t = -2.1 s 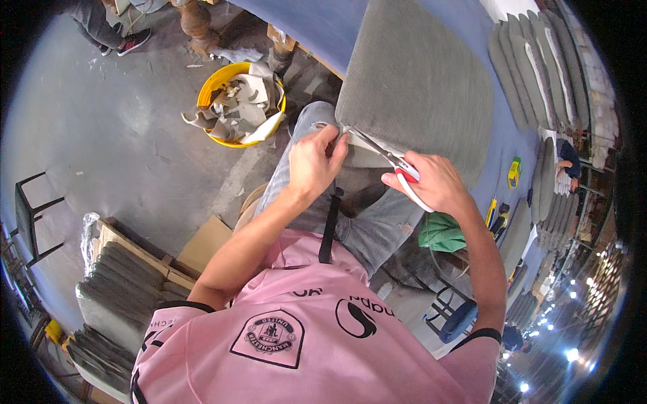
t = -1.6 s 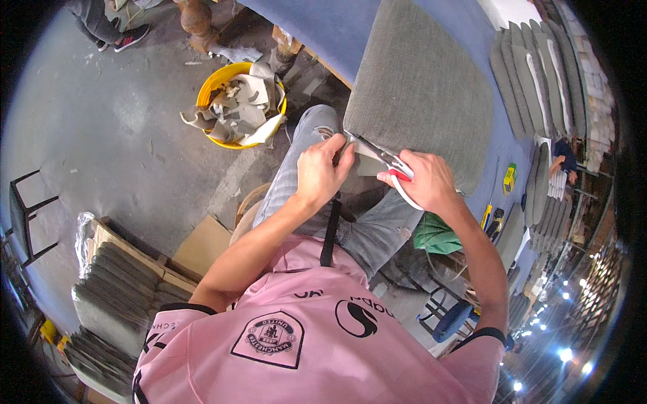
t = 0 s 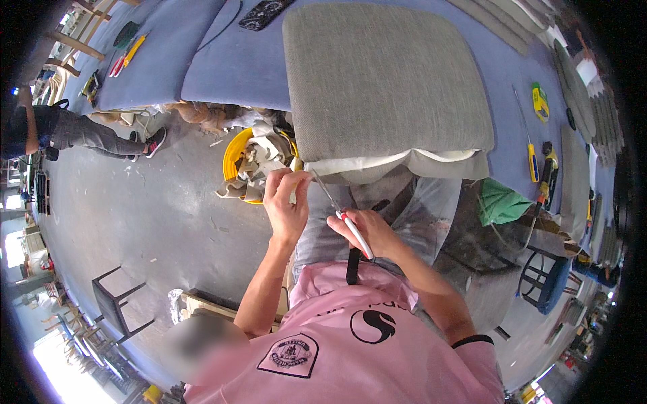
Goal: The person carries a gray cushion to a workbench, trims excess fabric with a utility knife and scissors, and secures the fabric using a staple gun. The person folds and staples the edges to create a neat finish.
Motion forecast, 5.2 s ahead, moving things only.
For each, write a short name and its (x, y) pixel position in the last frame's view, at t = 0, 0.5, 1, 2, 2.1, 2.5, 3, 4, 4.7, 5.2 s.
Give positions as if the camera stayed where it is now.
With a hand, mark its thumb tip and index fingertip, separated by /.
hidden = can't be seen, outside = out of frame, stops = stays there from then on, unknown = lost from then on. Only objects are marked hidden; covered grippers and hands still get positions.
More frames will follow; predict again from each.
red and white scissors: (344, 217) (343, 211) (355, 220) (331, 235) (330, 234) (322, 222) (367, 246) (424, 229) (449, 206) (440, 204)
left hand: (304, 180)/(304, 174) (305, 180)/(305, 174) (280, 180)/(275, 177) (306, 200)/(298, 219) (306, 200)/(298, 219) (305, 201)/(301, 218) (230, 178)/(225, 175) (444, 171)/(423, 169) (438, 160)/(416, 163) (431, 170)/(412, 171)
right hand: (328, 223)/(348, 232) (326, 216)/(344, 219) (339, 228)/(357, 233) (315, 227)/(319, 251) (315, 230)/(322, 253) (307, 221)/(316, 243) (350, 253)/(362, 252) (414, 213)/(383, 228) (437, 187)/(402, 199) (425, 189)/(397, 202)

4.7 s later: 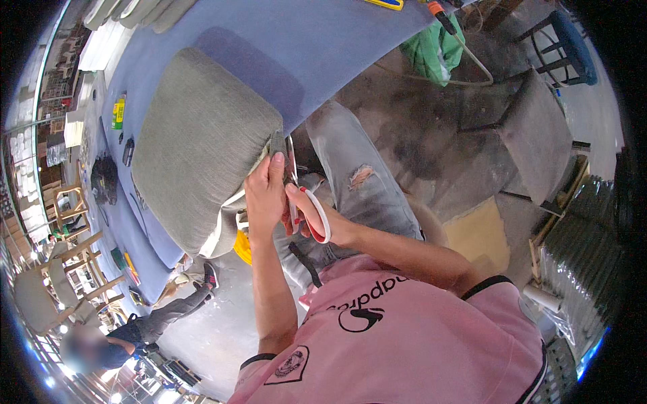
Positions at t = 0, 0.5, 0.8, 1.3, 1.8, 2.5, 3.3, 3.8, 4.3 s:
gray fabric seat cushion: (204, 146) (204, 146) (204, 146) (204, 146) (204, 146) (204, 146) (124, 192) (125, 148) (119, 160)
red and white scissors: (301, 197) (304, 196) (310, 200) (345, 225) (341, 187) (327, 39) (316, 19) stops
left hand: (279, 155)/(276, 174) (284, 168)/(280, 183) (285, 175)/(280, 188) (283, 236)/(290, 245) (297, 231)/(304, 241) (303, 234)/(283, 221) (28, 276)/(35, 273) unknown
right hand: (289, 186)/(286, 218) (292, 190)/(293, 216) (297, 196)/(305, 220) (343, 240)/(362, 222) (343, 205)/(357, 178) (346, 51)/(341, 26) (117, 246)/(75, 178) (90, 132)/(67, 92) (87, 124)/(78, 85)

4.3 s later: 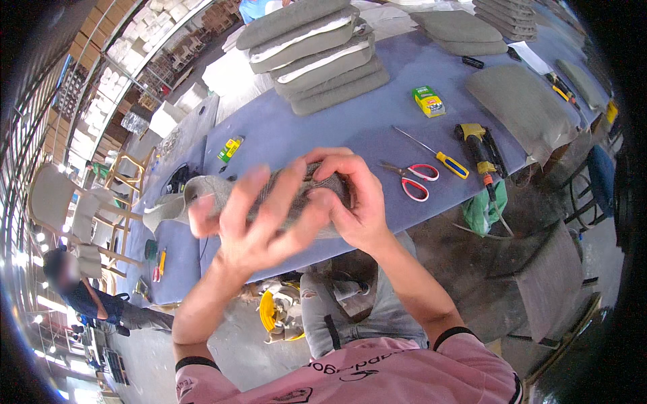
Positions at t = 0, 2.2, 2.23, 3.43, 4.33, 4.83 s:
gray fabric seat cushion: (268, 205) (296, 206) (295, 207) (297, 193) stops
yellow and blue screwdriver: (446, 161) (449, 157) (447, 158) (373, 201) (281, 71) (204, 35)
left hand: (328, 214)/(310, 198) (360, 171)/(328, 185) (357, 169)/(327, 184) (346, 129)/(347, 151) (348, 132)/(355, 154) (339, 133)/(352, 147)
right hand: (308, 193)/(318, 174) (451, 157)/(460, 151) (449, 157)/(457, 152) (527, 290)/(536, 168) (304, 120)/(302, 100) (240, 67)/(243, 48)

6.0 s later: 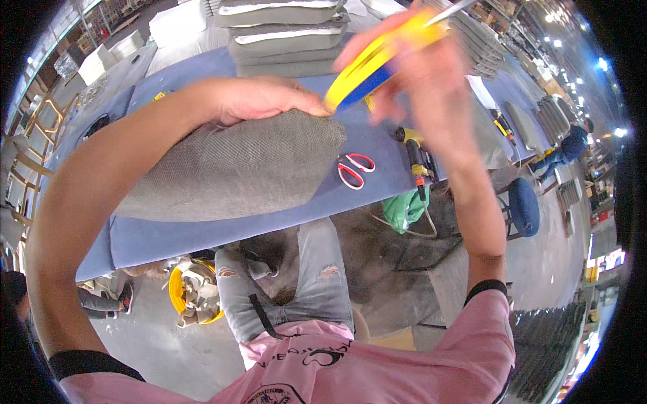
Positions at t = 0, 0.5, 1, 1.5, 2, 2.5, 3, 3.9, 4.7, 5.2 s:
gray fabric seat cushion: (238, 167) (246, 165) (243, 168) (244, 283) (248, 227) (256, 222) (259, 217) (241, 237) (108, 241) (87, 225)
yellow and blue screwdriver: (389, 56) (489, 38) (500, 180) (383, 131) (395, 141) stops
yellow and black staple gun: (417, 157) (417, 157) (417, 157) (417, 157) (435, 163) (361, 235) (357, 235) (382, 149) stops
left hand: (339, 108)/(330, 130) (342, 108)/(342, 123) (344, 107)/(333, 134) (355, 274)/(324, 254) (331, 209)/(320, 212) (332, 206)/(320, 209) (338, 212)/(330, 215) (235, 303)/(188, 293) (127, 242)/(92, 218) (104, 223)/(84, 202)
right hand: (441, 67)/(424, 20) (475, 63)/(443, 19) (534, 205)/(543, 170) (379, 136)/(387, 141) (418, 170)/(429, 160) (348, 260)/(353, 235) (347, 262)/(355, 239) (329, 184)/(337, 175) (133, 270)/(79, 242) (71, 226)/(64, 203)

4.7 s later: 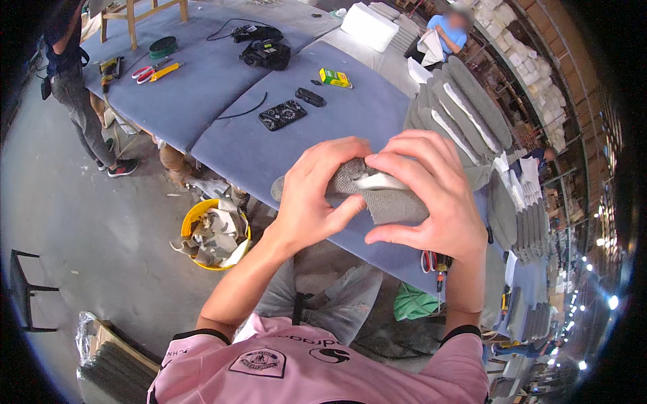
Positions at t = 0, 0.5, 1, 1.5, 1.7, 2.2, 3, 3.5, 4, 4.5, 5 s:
gray fabric seat cushion: (379, 190) (370, 155) (365, 159) (374, 152) (381, 159) (376, 166) (379, 203) (386, 177) (423, 180) (434, 163) (443, 195)
left hand: (362, 197)/(362, 149) (370, 167)/(356, 124) (360, 186)/(328, 156) (329, 149)/(333, 136) (342, 151)/(340, 136) (343, 150)/(340, 145) (342, 217)/(340, 179) (374, 189)/(361, 123) (478, 189)/(475, 182) (475, 173)/(456, 177) (449, 206)/(453, 194)
right hand: (378, 230)/(376, 165) (369, 139)/(395, 124) (339, 112)/(342, 112) (377, 95)/(379, 87) (399, 123)/(382, 109) (375, 140)/(387, 128) (355, 187)/(367, 184) (380, 189)/(377, 213) (461, 200)/(446, 198) (445, 181)/(428, 199) (444, 230)/(448, 222)

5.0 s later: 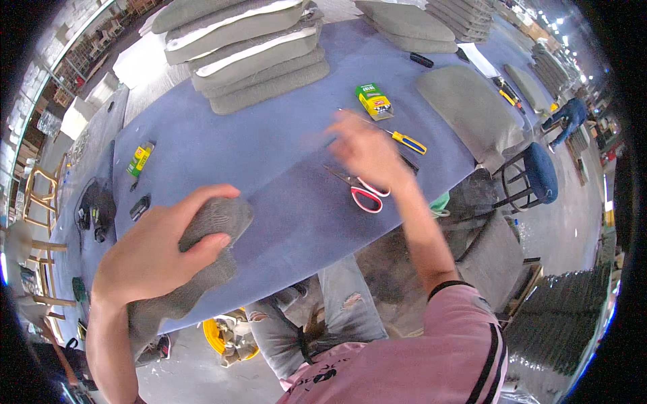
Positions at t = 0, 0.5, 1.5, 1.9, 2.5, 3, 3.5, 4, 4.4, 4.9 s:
gray fabric seat cushion: (187, 268) (212, 299) (218, 277) (208, 260) (208, 258) (182, 260) (189, 268) (182, 273) (182, 283) (198, 285)
yellow and blue screwdriver: (400, 138) (385, 82) hidden hidden hidden (297, 118) (267, 288) stops
yellow and black staple gun: (404, 167) (404, 167) (404, 167) (404, 167) (404, 167) (404, 167) (385, 155) (317, 264) (287, 282) (300, 284)
left hand: (221, 247)/(230, 197) (254, 268)/(236, 222) (259, 241)/(235, 223) (256, 213)/(226, 210) (258, 218)/(228, 208) (231, 196)/(224, 162) (240, 218)/(238, 166) (234, 228)/(232, 177) (225, 228)/(234, 180) (237, 239)/(237, 192)
right hand: (343, 157)/(339, 142) (391, 73)/(385, 64) (294, 95)/(289, 51) (226, 97)/(216, 99) (204, 46)/(210, 47) (288, 106)/(295, 109) (365, 164)/(370, 137) (294, 264)/(292, 241) (268, 277)/(273, 256) (280, 285)/(281, 267)

